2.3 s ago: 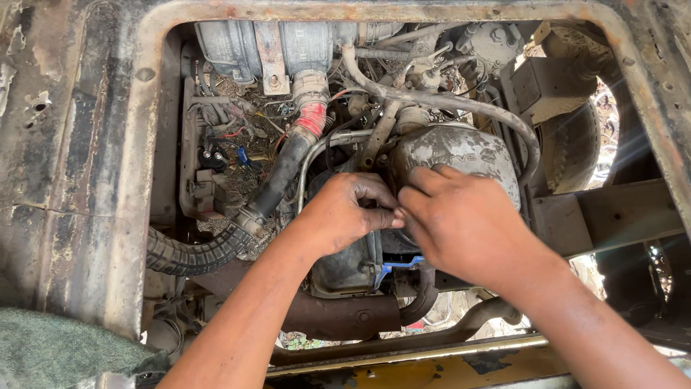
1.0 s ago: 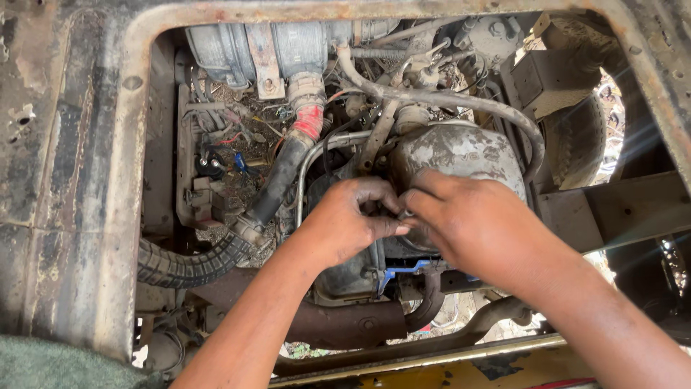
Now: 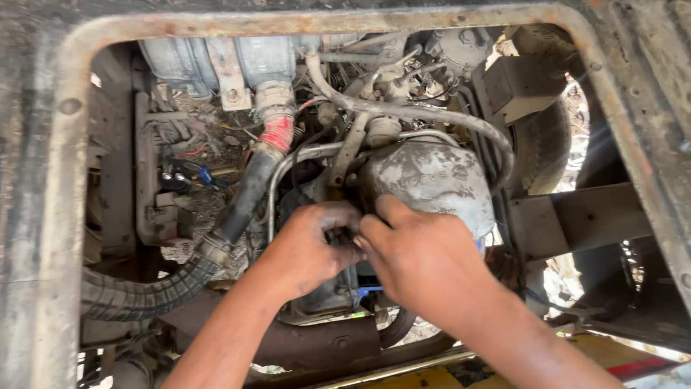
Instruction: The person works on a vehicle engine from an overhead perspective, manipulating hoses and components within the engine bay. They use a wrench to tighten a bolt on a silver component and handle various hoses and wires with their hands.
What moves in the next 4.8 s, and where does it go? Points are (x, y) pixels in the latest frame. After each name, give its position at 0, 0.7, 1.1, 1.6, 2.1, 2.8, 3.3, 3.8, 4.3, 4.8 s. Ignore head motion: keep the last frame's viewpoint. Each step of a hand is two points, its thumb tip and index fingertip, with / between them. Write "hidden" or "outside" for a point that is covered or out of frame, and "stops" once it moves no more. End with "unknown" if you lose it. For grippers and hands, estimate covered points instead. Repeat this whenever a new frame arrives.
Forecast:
metal tubular socket wrench: (356, 239) (366, 236) (371, 234) (355, 232) (371, 232) (369, 239) (367, 244) (363, 232) hidden hidden
left hand: (361, 258)/(365, 238) (367, 257)/(360, 236) (376, 255)/(361, 228) (372, 252)/(361, 235) (362, 252)/(365, 226) (359, 254)/(365, 234) (367, 256)/(365, 243) (355, 253)/(362, 232) (362, 250)/(365, 230) (352, 250)/(362, 230)
right hand: (365, 247)/(379, 241) (373, 253)/(383, 238) (368, 254)/(380, 227) (390, 256)/(367, 232) (366, 250)/(386, 231) (361, 240)/(387, 235) (382, 262)/(369, 240) (358, 244)/(387, 241) (394, 263)/(367, 233) (359, 243)/(385, 237)

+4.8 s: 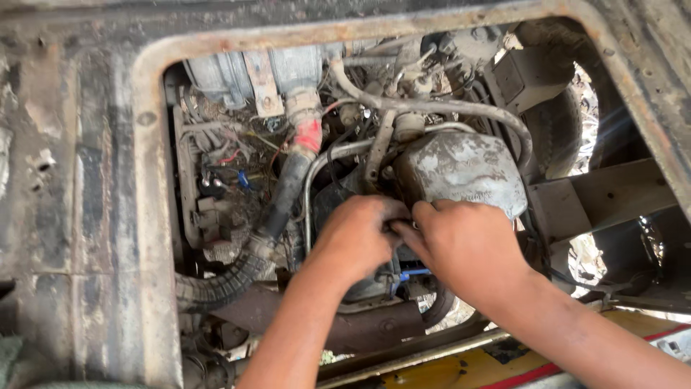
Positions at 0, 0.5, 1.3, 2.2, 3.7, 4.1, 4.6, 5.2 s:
metal tubular socket wrench: hidden hidden hidden (398, 227) (404, 153) (403, 157) (404, 158) hidden
left hand: (396, 238)/(403, 220) (402, 236)/(396, 223) (399, 238)/(399, 226) (406, 233)/(406, 218) (363, 190)/(368, 173) (368, 190)/(372, 172) (387, 180)/(395, 157) (396, 177)/(395, 155)
right hand: (403, 230)/(426, 224) (444, 240)/(413, 223) (412, 233)/(431, 228) (438, 248)/(429, 232) (409, 162)/(402, 147) (398, 170)/(410, 154) (396, 177)/(414, 155) (391, 169)/(415, 153)

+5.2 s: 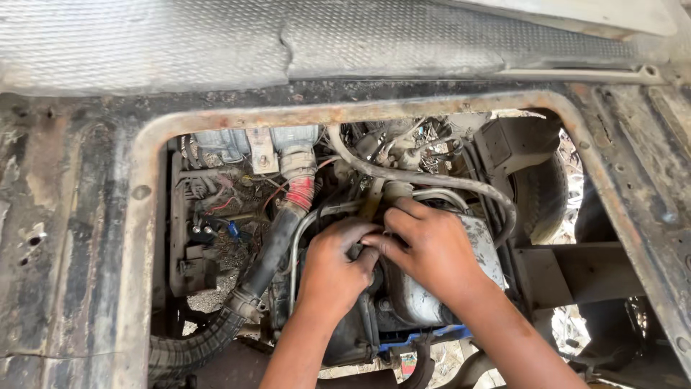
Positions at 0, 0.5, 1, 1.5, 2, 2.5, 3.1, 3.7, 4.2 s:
metal tubular socket wrench: hidden hidden (374, 228) (383, 235) (387, 233) (378, 236) (377, 239) (376, 236) (384, 239)
left hand: (375, 248)/(376, 225) (377, 243)/(382, 222) (366, 243)/(368, 211) (370, 247)/(376, 223) (379, 249)/(379, 228) (374, 243)/(375, 227) (376, 249)/(358, 197) (377, 245)/(370, 223) (377, 253)/(377, 226)
right hand: (370, 243)/(394, 229) (382, 245)/(377, 228) (375, 253)/(381, 226) (371, 250)/(393, 228) (375, 243)/(398, 227) (393, 239)/(386, 227) (390, 252)/(369, 233) (379, 251)/(385, 229) (371, 251)/(398, 235)

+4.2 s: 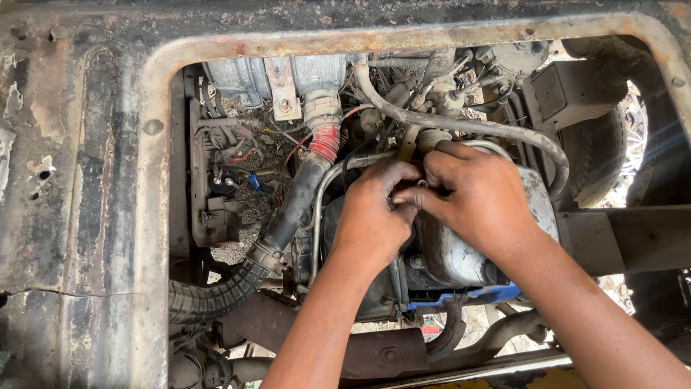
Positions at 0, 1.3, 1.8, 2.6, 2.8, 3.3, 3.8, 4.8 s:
left hand: (412, 200)/(414, 171) (410, 186)/(419, 160) (411, 187)/(403, 139) (419, 189)/(406, 132) (407, 189)/(411, 141) (390, 172)/(403, 158) (363, 160)/(377, 141) (371, 167)/(382, 149)
right hand: (406, 198)/(438, 181) (419, 186)/(437, 174) (435, 188)/(426, 169) (433, 189)/(423, 173) (436, 185)/(438, 166) (437, 191)/(432, 172) (412, 175)/(442, 183) (428, 189)/(448, 181)

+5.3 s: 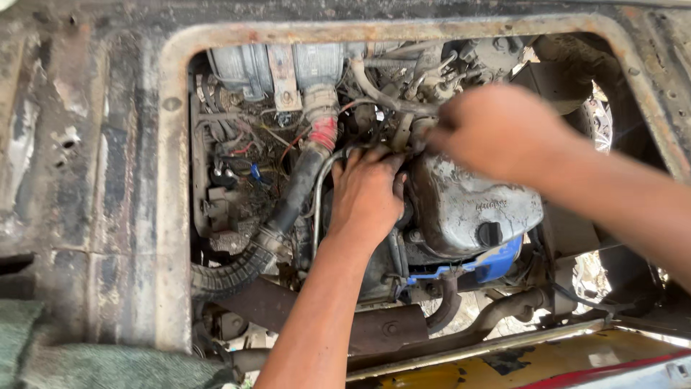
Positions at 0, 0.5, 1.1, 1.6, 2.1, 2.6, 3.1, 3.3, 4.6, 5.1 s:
metal tubular socket wrench: hidden (580, 106) (561, 110) (562, 110) (570, 106) (564, 112) (547, 156) (547, 183) hidden (535, 201)
left hand: (399, 180)/(402, 158) (383, 206)/(390, 180) (386, 201)/(397, 159) (393, 178)/(393, 160) (472, 161)/(445, 140) (465, 156)/(432, 138) (440, 149)/(425, 140) (438, 152)/(423, 144) (514, 227)/(530, 203) (535, 220)/(538, 205)
right hand: (435, 131)/(461, 141) (609, 115)/(596, 143) (590, 115)/(578, 141) (591, 116)/(579, 142) (593, 111)/(582, 139) (594, 109)/(586, 141) (579, 147)/(581, 161) (550, 191)/(554, 179) (524, 214)/(547, 228) (539, 217)/(537, 211)

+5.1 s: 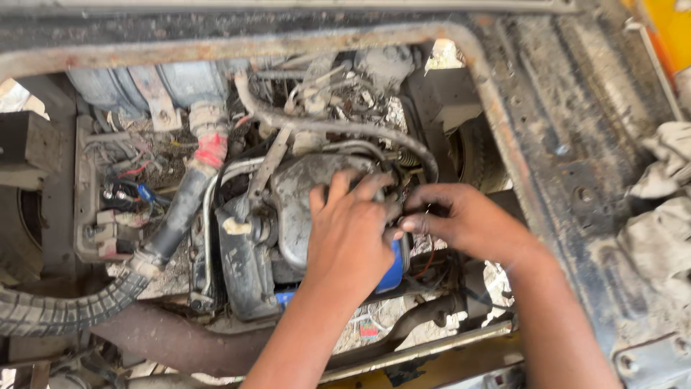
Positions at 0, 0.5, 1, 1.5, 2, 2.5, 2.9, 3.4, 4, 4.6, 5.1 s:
metal tubular socket wrench: (398, 212) (406, 216) (396, 218) hidden hidden hidden (399, 213) (394, 221) (398, 215) (403, 223) (404, 227)
right hand: (405, 228)/(411, 220) (416, 228)/(416, 213) (406, 227)/(408, 210) (406, 218)/(419, 202) (407, 219)/(422, 206) (406, 223)/(419, 212) (407, 217)/(417, 215) (403, 234)/(409, 222) (404, 228)/(419, 222) (452, 217)/(474, 211) (435, 247)/(439, 213)

